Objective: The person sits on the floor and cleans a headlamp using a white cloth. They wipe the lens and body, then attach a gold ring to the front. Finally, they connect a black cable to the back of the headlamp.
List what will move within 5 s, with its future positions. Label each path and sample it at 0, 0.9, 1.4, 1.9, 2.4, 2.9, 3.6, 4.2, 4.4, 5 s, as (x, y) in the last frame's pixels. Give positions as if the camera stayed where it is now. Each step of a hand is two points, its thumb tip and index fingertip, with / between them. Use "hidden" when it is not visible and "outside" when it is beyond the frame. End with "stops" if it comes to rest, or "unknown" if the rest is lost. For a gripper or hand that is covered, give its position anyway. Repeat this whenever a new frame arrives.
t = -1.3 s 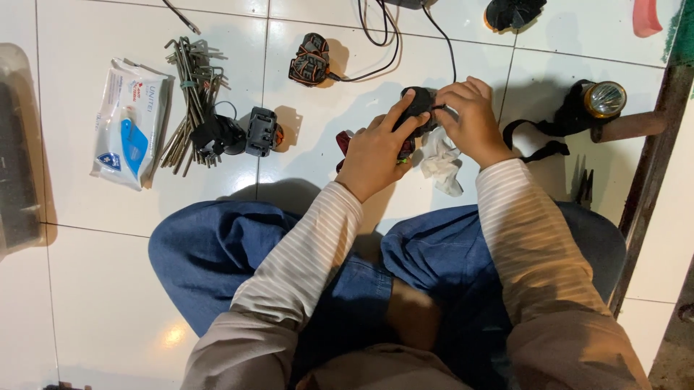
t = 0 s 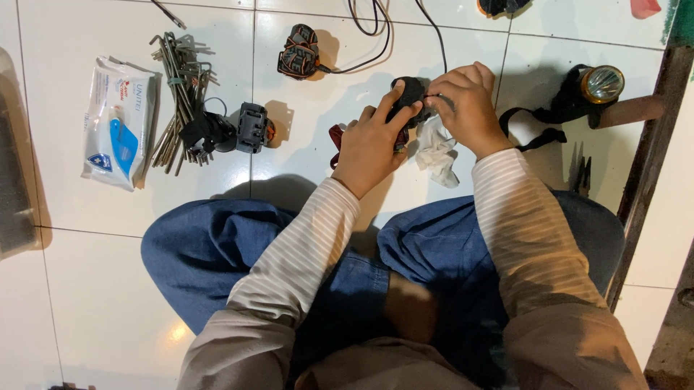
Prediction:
left hand: (409, 145)/(416, 106) (404, 146)/(415, 105) (398, 149)/(417, 106) (395, 152)/(428, 105) (395, 154)/(423, 108) (389, 152)/(417, 112) (384, 144)/(411, 110) stops

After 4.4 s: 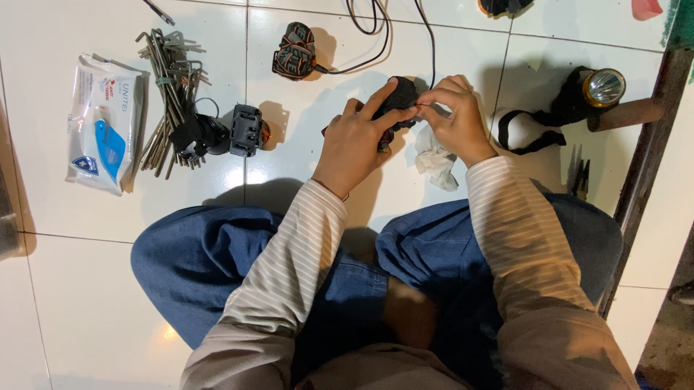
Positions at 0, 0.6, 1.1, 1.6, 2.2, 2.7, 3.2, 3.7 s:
headlamp with gold ring and red strap: (383, 141) (384, 140) (338, 135) (379, 105) (392, 85) (394, 88) (394, 92) (386, 97)
small black headlamp: (399, 97) (401, 99) (363, 101) hidden hidden (354, 74) stops
black charging cable: (433, 46) (434, 46) (431, 44) (455, 38) (447, 30) (443, 31) (431, 33) (431, 30)
left hand: (380, 148)/(408, 115) (381, 146)/(407, 117) (345, 150)/(346, 81) (369, 93)/(370, 72) (398, 104)/(383, 56) (409, 113)/(386, 65) (413, 118)/(389, 72) (403, 109)/(384, 76)
right hand: (414, 105)/(419, 105) (417, 108)/(421, 102) (431, 103)/(428, 91) (456, 95)/(459, 86) (418, 96)/(425, 90) (417, 99)/(426, 97) (417, 100)/(426, 101) (408, 106)/(416, 101)

